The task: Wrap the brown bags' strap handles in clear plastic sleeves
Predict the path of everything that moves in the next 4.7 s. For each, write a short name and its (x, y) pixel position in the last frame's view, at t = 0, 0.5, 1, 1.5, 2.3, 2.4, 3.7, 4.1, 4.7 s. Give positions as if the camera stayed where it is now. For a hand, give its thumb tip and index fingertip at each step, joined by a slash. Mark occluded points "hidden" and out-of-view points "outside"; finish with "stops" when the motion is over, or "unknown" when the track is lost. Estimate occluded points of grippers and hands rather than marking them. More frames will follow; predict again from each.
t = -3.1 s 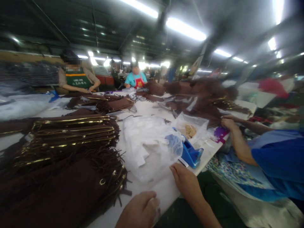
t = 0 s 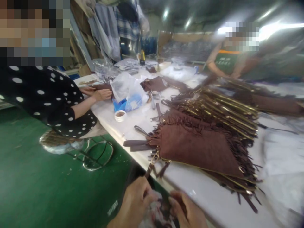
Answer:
clear plastic sleeve: (156, 201) (152, 188) (156, 173) (156, 173) (156, 174) (157, 174) (164, 182) (166, 179) (170, 178)
left hand: (154, 193)/(150, 197) (149, 186)/(147, 187) (150, 187)/(149, 187) (151, 188)/(152, 188) (157, 194)/(153, 192) (158, 194)/(153, 192) (163, 166)/(166, 177) unknown
right hand: (172, 198)/(169, 196) (163, 163)/(167, 171) (158, 168)/(162, 168) (158, 168)/(162, 168) (158, 170)/(162, 170) (160, 171)/(163, 171) (171, 162)/(170, 173) (174, 168)/(171, 168) (175, 166)/(174, 173)

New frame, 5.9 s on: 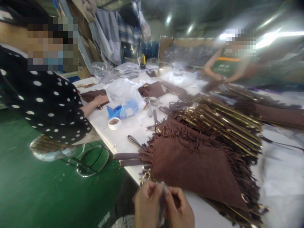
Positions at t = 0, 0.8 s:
right hand: (166, 187)/(165, 193) (166, 197)/(160, 191)

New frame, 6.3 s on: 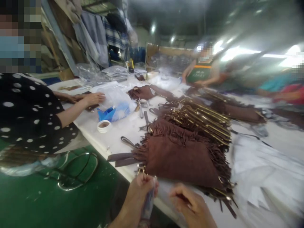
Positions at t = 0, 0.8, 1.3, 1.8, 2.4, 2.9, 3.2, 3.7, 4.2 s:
clear plastic sleeve: (149, 199) (150, 193) (150, 194) (151, 193) (151, 191) (152, 191) (152, 191) (151, 193) (157, 195)
left hand: (157, 179)/(154, 183) (152, 185)/(153, 181) (153, 178)/(152, 183) (153, 178)/(153, 184) (153, 177)/(153, 183) (152, 176)/(152, 184) (152, 176)/(152, 185) (152, 178)/(152, 185) (154, 182)/(154, 187)
right hand: (169, 195)/(167, 198) (156, 178)/(153, 183) (159, 179)/(156, 173) unknown

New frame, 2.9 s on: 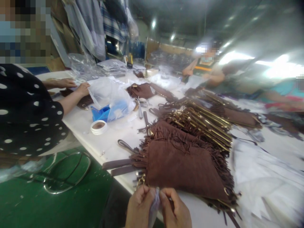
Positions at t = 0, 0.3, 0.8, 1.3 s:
clear plastic sleeve: (154, 206) (154, 206) (155, 210) (161, 212)
left hand: (155, 189)/(154, 196) (155, 189)/(154, 199) (156, 192)/(154, 198) (158, 197)/(157, 201)
right hand: (163, 192)/(160, 199) (161, 191)/(159, 202) (162, 191)/(158, 199) (156, 212)/(157, 196)

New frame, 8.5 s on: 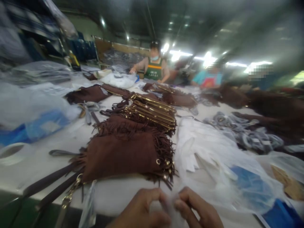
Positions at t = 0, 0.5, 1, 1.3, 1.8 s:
clear plastic sleeve: (171, 210) outside outside outside outside
left hand: (170, 220)/(169, 206) outside outside outside outside

